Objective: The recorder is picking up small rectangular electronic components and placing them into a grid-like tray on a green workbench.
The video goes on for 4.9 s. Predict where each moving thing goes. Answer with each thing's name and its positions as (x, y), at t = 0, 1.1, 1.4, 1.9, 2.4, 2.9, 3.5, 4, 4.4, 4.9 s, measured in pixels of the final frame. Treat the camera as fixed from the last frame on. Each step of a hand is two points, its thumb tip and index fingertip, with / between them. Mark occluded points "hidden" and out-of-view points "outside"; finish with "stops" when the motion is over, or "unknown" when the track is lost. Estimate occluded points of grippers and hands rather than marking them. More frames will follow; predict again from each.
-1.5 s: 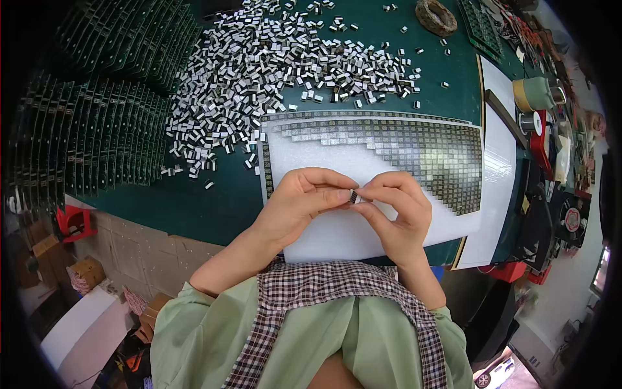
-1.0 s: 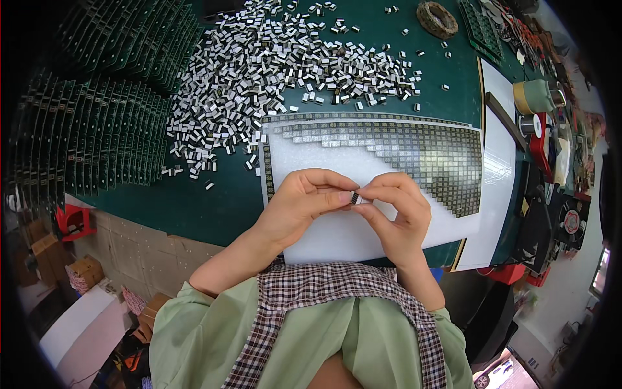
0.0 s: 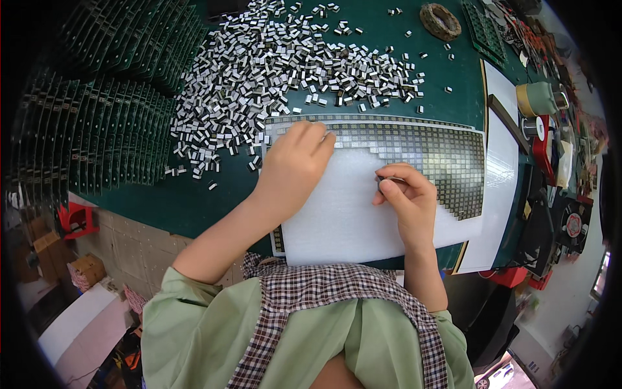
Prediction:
short black foam strip with white backing: (380, 180) (363, 191) (359, 195) (370, 181) (368, 188) (367, 193) (366, 190) (368, 190) (364, 194) (370, 183)
left hand: (321, 156)/(330, 136) (351, 183)/(360, 179) (352, 190)/(358, 179) (327, 157)/(342, 142) (353, 181)/(361, 177) (357, 186)/(363, 182) (352, 184)/(361, 181) (354, 185)/(362, 180) (358, 192)/(363, 185) (336, 156)/(350, 140)
right hand: (380, 184)/(376, 174) (365, 196)/(369, 183) (364, 198)/(364, 185) (367, 187)/(371, 171) (364, 195)/(374, 182) (363, 197)/(371, 183) (363, 197)/(373, 183) (366, 196)/(372, 183) (367, 198)/(368, 188) (369, 191)/(371, 176)

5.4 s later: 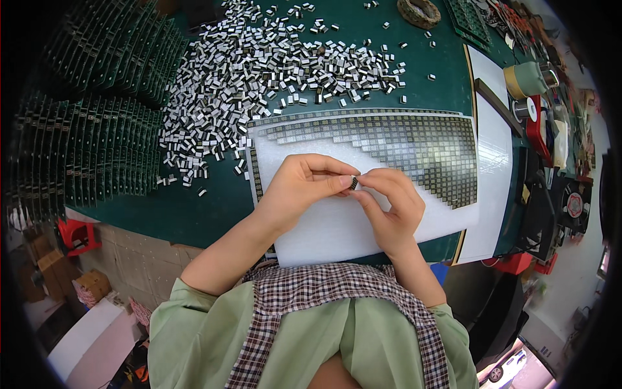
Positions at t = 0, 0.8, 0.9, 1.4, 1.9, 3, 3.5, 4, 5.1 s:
short black foam strip with white backing: (358, 184) (358, 186) (358, 187) (353, 189) (361, 182) (362, 197) hidden hidden hidden
left hand: (348, 180)/(354, 172) (349, 183)/(354, 176) (348, 185)/(354, 177) (341, 185)/(349, 176) (327, 154)/(337, 142) (347, 192)/(353, 188) (277, 100)/(289, 74) (463, 241)/(482, 238) (474, 246)/(486, 244)
right hand: (354, 190)/(364, 178) (355, 193)/(365, 181) (355, 193)/(364, 181) (352, 193)/(360, 182) (356, 189)/(365, 174) (351, 205)/(367, 183) (468, 268)/(458, 263) (470, 252)/(465, 242) (486, 250)/(474, 241)

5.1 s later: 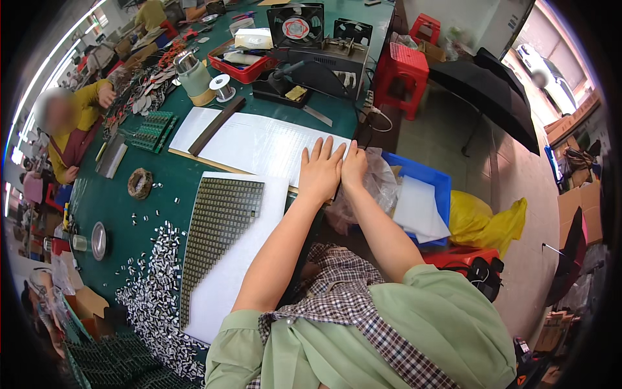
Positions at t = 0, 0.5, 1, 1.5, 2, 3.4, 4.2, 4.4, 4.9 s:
long black foam strip with white backing: hidden hidden hidden hidden (352, 161) (198, 274) (207, 300) (207, 303) (210, 306)
right hand: (356, 140)/(350, 151) (356, 141)/(348, 150) (357, 140)/(350, 147) (357, 144)/(348, 149) (364, 146)/(352, 151) (178, 256)/(185, 271) (215, 309)/(198, 303) (213, 310)/(198, 304) (216, 312)/(201, 307)

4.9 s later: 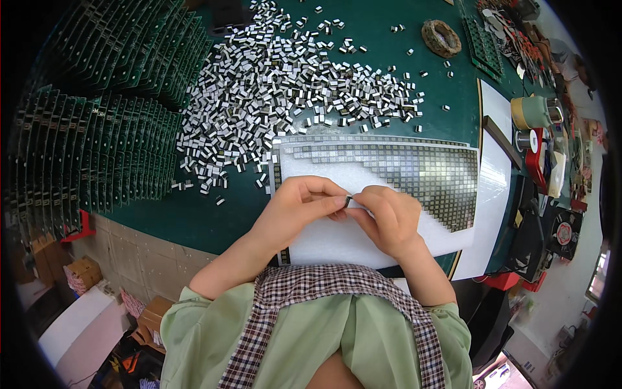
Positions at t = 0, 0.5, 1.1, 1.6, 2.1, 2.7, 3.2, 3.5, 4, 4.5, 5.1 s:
long black foam strip with white backing: (360, 205) (359, 206) (368, 206) (368, 208) (358, 206) (371, 202) (375, 206) (373, 208) (375, 203) (378, 199) (377, 211)
small rectangular component: hidden hidden (324, 165) (357, 203) (349, 201) hidden hidden hidden hidden hidden hidden
left hand: (342, 200)/(348, 202) (294, 174)/(293, 157) (315, 174)/(317, 162) (347, 198)/(357, 201) (348, 201)/(354, 203) (300, 157)/(300, 130) (342, 192)/(345, 182) (347, 199)/(355, 195) (346, 205)/(351, 199) (325, 169)/(338, 153) (354, 199)/(361, 197)
right hand: (347, 209)/(357, 196) (343, 214)/(351, 200) (351, 212)/(362, 197) (352, 210)/(366, 196) (349, 212)/(356, 198) (356, 208)/(361, 195) (361, 204)/(368, 192) (360, 206)/(367, 196) (355, 209)/(358, 200) (360, 203)/(366, 188) (360, 210)/(372, 198)

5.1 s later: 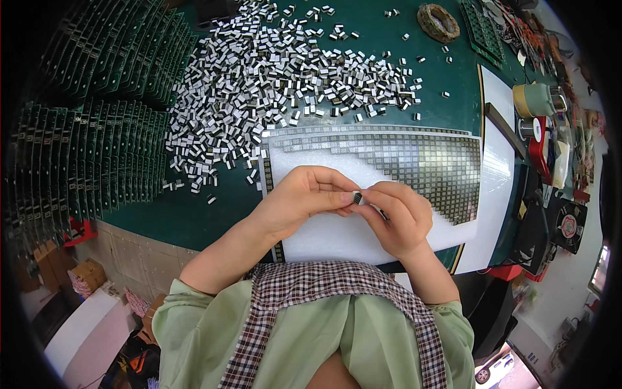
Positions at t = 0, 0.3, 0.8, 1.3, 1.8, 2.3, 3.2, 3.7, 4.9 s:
long black foam strip with white backing: (373, 206) (373, 206) (373, 207) (368, 205) (376, 195) (381, 200) (388, 197) (394, 195) (389, 197)
small rectangular component: hidden hidden hidden hidden hidden (360, 193) (348, 178) hidden hidden
left hand: (348, 194)/(357, 191) (349, 193)/(357, 194) (350, 194)/(356, 196) (343, 198)/(350, 188) (326, 162)/(339, 145) (353, 187)/(361, 185) (343, 190)/(350, 174) (339, 165)/(347, 147) (309, 153)/(319, 140)
right hand: (355, 205)/(367, 192) (354, 206)/(366, 193) (354, 207)/(364, 194) (353, 206)/(359, 192) (360, 198)/(363, 185) (364, 201)/(371, 186) (365, 198)/(369, 186) (371, 196)/(379, 181) (376, 199)/(381, 155)

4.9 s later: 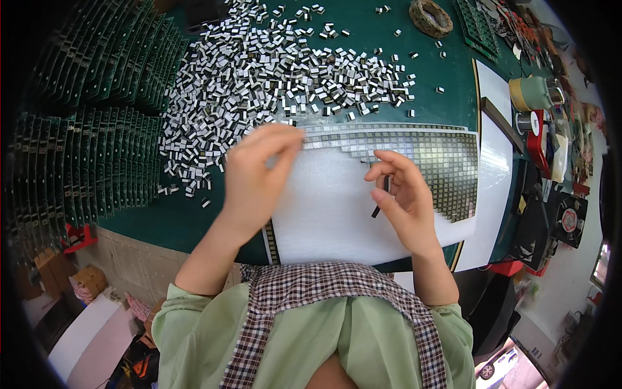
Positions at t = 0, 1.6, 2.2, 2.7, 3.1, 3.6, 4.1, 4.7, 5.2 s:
long black foam strip with white backing: (382, 195) (372, 199) (363, 202) (360, 202) (366, 185) (365, 185) (380, 187) (393, 161) (371, 177)
left hand: (300, 154)/(309, 141) (362, 206)/(371, 155) (362, 202)/(367, 152) (361, 204)/(362, 147) (361, 197)/(354, 135) (357, 198)/(363, 144) (361, 210)/(366, 147) (313, 156)/(321, 143) (331, 174)/(340, 164)
right hand: (370, 198)/(373, 153) (387, 201)/(380, 168) (378, 215)/(372, 177) (378, 213)/(372, 174) (371, 192)/(382, 168) (372, 191)/(376, 172) (383, 187)/(381, 167) (403, 158)/(383, 150) (366, 185)/(370, 165)

